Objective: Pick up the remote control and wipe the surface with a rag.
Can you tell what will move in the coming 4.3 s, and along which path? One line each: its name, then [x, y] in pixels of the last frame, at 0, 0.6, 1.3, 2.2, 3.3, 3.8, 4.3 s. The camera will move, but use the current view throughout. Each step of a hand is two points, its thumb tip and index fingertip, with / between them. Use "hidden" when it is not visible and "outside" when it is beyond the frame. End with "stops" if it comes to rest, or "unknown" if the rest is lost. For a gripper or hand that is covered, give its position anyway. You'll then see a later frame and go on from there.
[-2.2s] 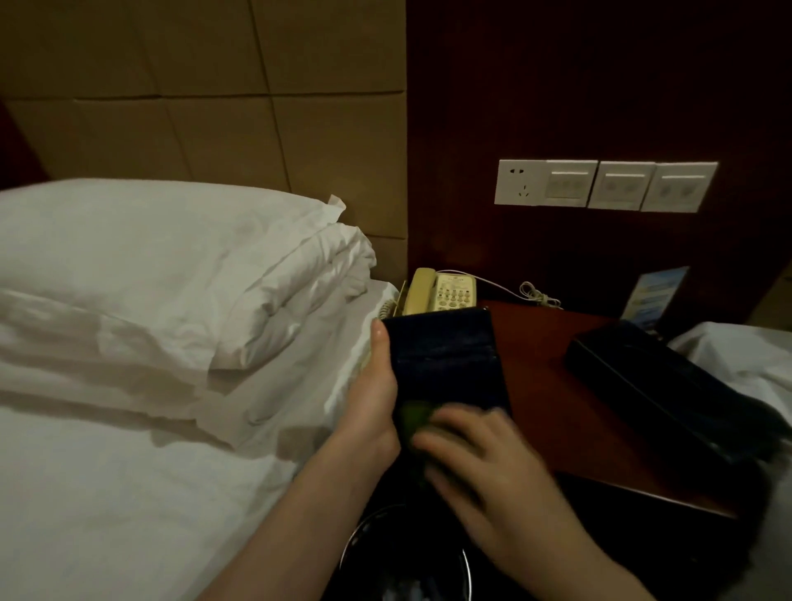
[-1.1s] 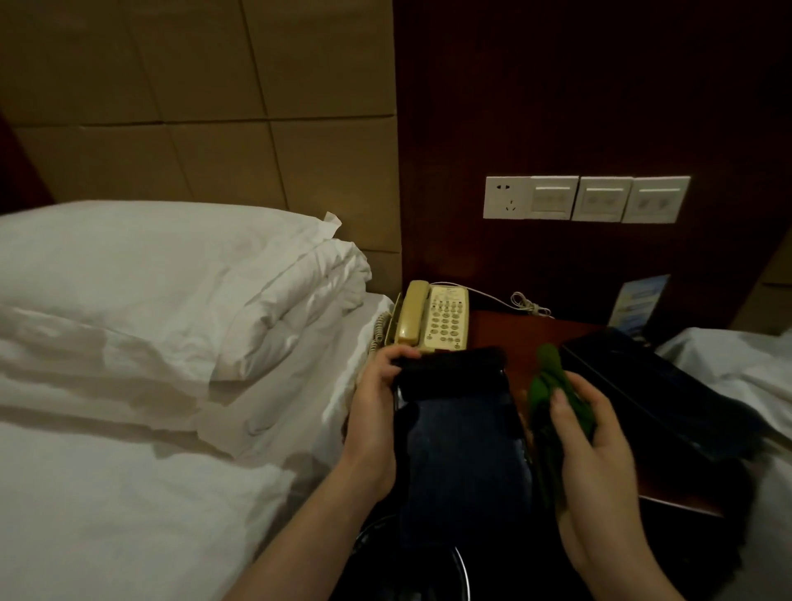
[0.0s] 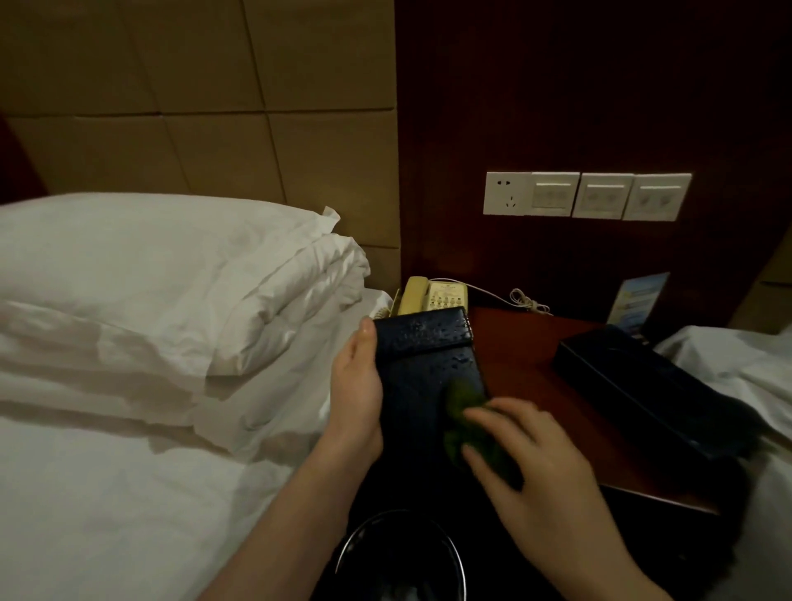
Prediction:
black leather notepad holder: [431, 403] [462, 422] [423, 406] [472, 403] [463, 461] [470, 440] [458, 432]
green rag: [473, 427] [521, 350] [488, 386] [549, 341] [483, 356] [523, 340] [514, 332]
left hand: [371, 321]/[405, 325] [405, 334]/[424, 334] [351, 328]/[377, 344] [424, 362]/[428, 359] [459, 392]/[471, 396] [438, 371]/[455, 363] [421, 360]/[439, 351]
right hand: [465, 463]/[464, 416] [515, 345]/[514, 326] [481, 389]/[470, 374] [551, 338]/[543, 321] [478, 366]/[465, 341] [522, 335]/[515, 319] [521, 328]/[502, 324]

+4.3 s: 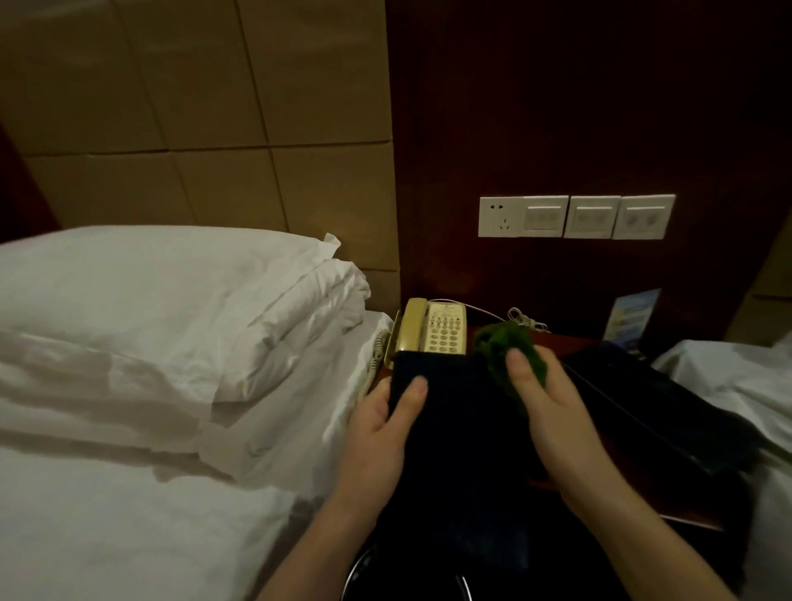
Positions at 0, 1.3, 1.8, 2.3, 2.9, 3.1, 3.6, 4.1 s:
black leather notepad holder: [458, 452] [446, 446] [417, 428] [460, 422] [460, 436] [461, 443] [458, 458] [453, 445]
green rag: [507, 353] [502, 411] [507, 430] [544, 395] [490, 408] [486, 379] [453, 428] [429, 482]
left hand: [420, 382]/[437, 373] [407, 378]/[423, 373] [359, 379]/[381, 381] [489, 523]/[479, 433] [416, 394]/[449, 392] [416, 372]/[446, 378] [397, 390]/[445, 395] [389, 398]/[430, 402]
right hand: [514, 349]/[496, 346] [503, 402]/[481, 398] [509, 431]/[487, 416] [545, 390]/[528, 387] [479, 409]/[476, 398] [477, 391]/[481, 361] [472, 466]/[465, 418] [436, 528]/[422, 478]

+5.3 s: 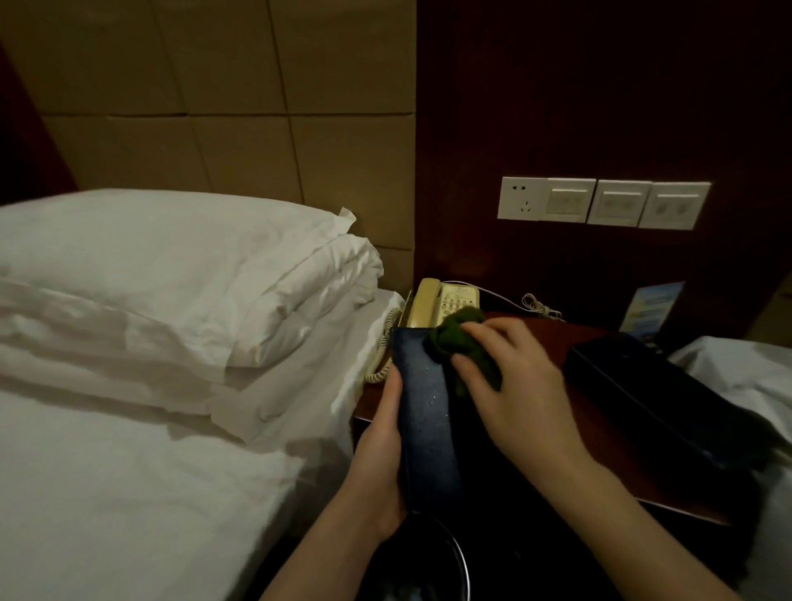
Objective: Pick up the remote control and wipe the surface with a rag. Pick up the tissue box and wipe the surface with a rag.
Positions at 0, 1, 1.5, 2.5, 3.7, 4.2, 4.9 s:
black leather notepad holder: [450, 421] [445, 440] [450, 398] [420, 401] [518, 386] [535, 399] [535, 399]
green rag: [462, 344] [455, 369] [423, 416] [474, 444] hidden [728, 456] [696, 407]
black leather tissue box: [671, 404] [671, 404] [671, 404] [671, 404] [671, 404] [669, 398] [569, 371]
left hand: [396, 365]/[440, 378] [409, 382]/[442, 386] [388, 369]/[428, 378] [360, 355]/[393, 361] [587, 372]/[560, 368] [673, 401]/[603, 401] [576, 390]/[555, 376]
right hand: [457, 361]/[464, 318] [449, 393]/[458, 346] [411, 457]/[417, 405] [471, 479]/[476, 432] unknown

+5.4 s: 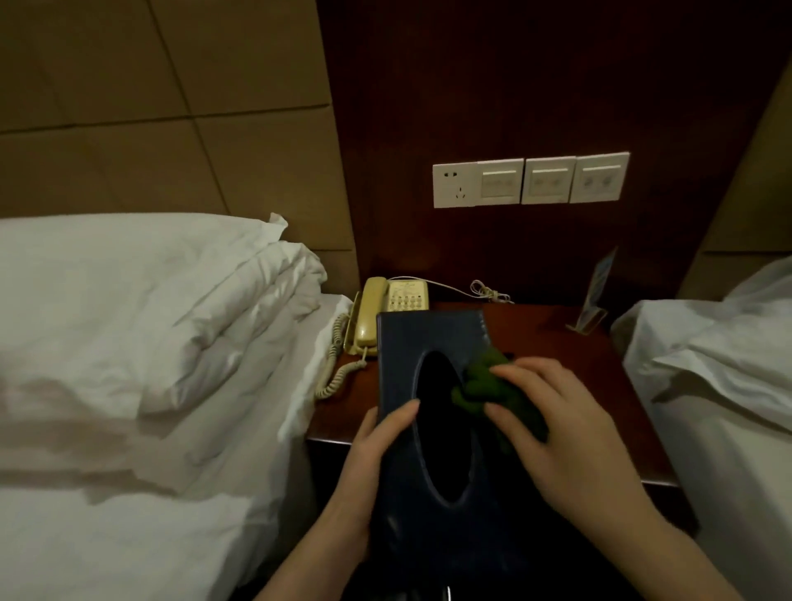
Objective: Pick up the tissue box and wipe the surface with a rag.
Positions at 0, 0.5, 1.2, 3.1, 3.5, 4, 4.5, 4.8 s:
green rag: [495, 388] [413, 335] [416, 343] [368, 534] [376, 524] [375, 530] [385, 546] [459, 445]
black leather tissue box: [443, 430] [422, 454] [436, 460] [408, 445] [378, 414] [351, 415] [366, 419] [375, 437]
left hand: [416, 406]/[414, 394] [423, 445]/[403, 417] [432, 446]/[417, 430] [374, 436]/[408, 438] [333, 400]/[347, 401] [305, 406]/[321, 404] [315, 406]/[336, 402] [331, 413]/[351, 407]
right hand: [491, 413]/[494, 374] [409, 352]/[412, 308] [421, 366]/[413, 319] [392, 594]/[356, 535] [380, 579]/[381, 516] [385, 593]/[382, 526] outside/[390, 543] [453, 471]/[457, 424]

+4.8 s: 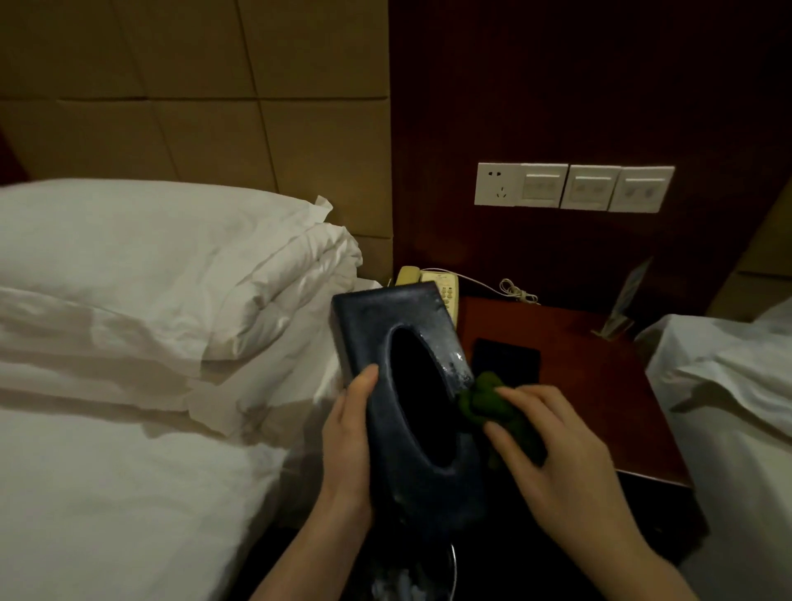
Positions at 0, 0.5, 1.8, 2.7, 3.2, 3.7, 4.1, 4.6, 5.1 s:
green rag: [495, 413] [486, 447] [469, 337] [386, 459] [521, 388] [527, 390] [464, 412] [462, 329] [466, 330]
black leather tissue box: [417, 399] [419, 420] [456, 438] [427, 396] [429, 423] [445, 402] [442, 384] [452, 433] [447, 442]
left hand: [382, 371]/[392, 374] [391, 382]/[396, 387] [438, 399]/[432, 397] [383, 367]/[409, 382] [382, 364]/[395, 379] [406, 375]/[382, 339] [419, 339]/[450, 354] [421, 355]/[453, 371] [422, 379]/[452, 390]
right hand: [489, 433]/[494, 394] [476, 488]/[478, 444] [470, 364]/[468, 317] [394, 506]/[361, 456] [514, 398]/[506, 360] [486, 410]/[520, 359] [472, 445]/[460, 400] [463, 348]/[461, 313] [454, 342]/[459, 307]

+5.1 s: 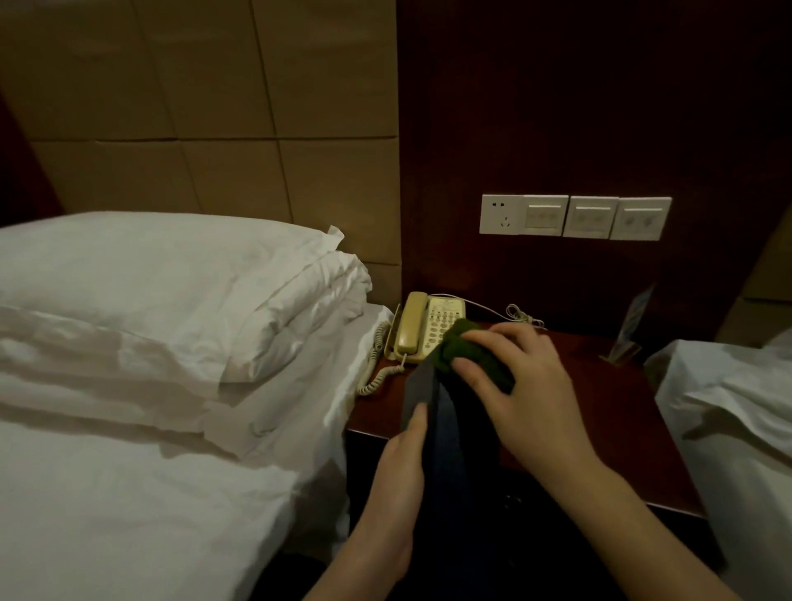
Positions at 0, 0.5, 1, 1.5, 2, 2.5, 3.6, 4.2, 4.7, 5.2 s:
green rag: [470, 354] [469, 375] [466, 348] [458, 354] [462, 473] [437, 516] [521, 360] [482, 460] [470, 459] [495, 387]
black leather tissue box: [453, 465] [448, 460] [455, 447] [450, 437] [432, 413] [425, 419] [442, 410] [422, 368] [409, 358] [454, 436]
left hand: [428, 402]/[458, 413] [422, 397]/[458, 401] [430, 383]/[464, 382] [427, 384]/[467, 381] [404, 381]/[443, 391] [402, 374]/[425, 395] [441, 344]/[460, 369] [408, 335]/[436, 351] [389, 331]/[423, 347] [439, 340]/[483, 361]
right hand: [459, 367]/[463, 333] [452, 401]/[461, 357] [450, 364]/[463, 323] [443, 375]/[451, 327] [449, 505]/[455, 454] [421, 560]/[423, 500] [505, 346]/[517, 329] [472, 475]/[470, 430] [459, 486]/[452, 431] [489, 393]/[505, 340]

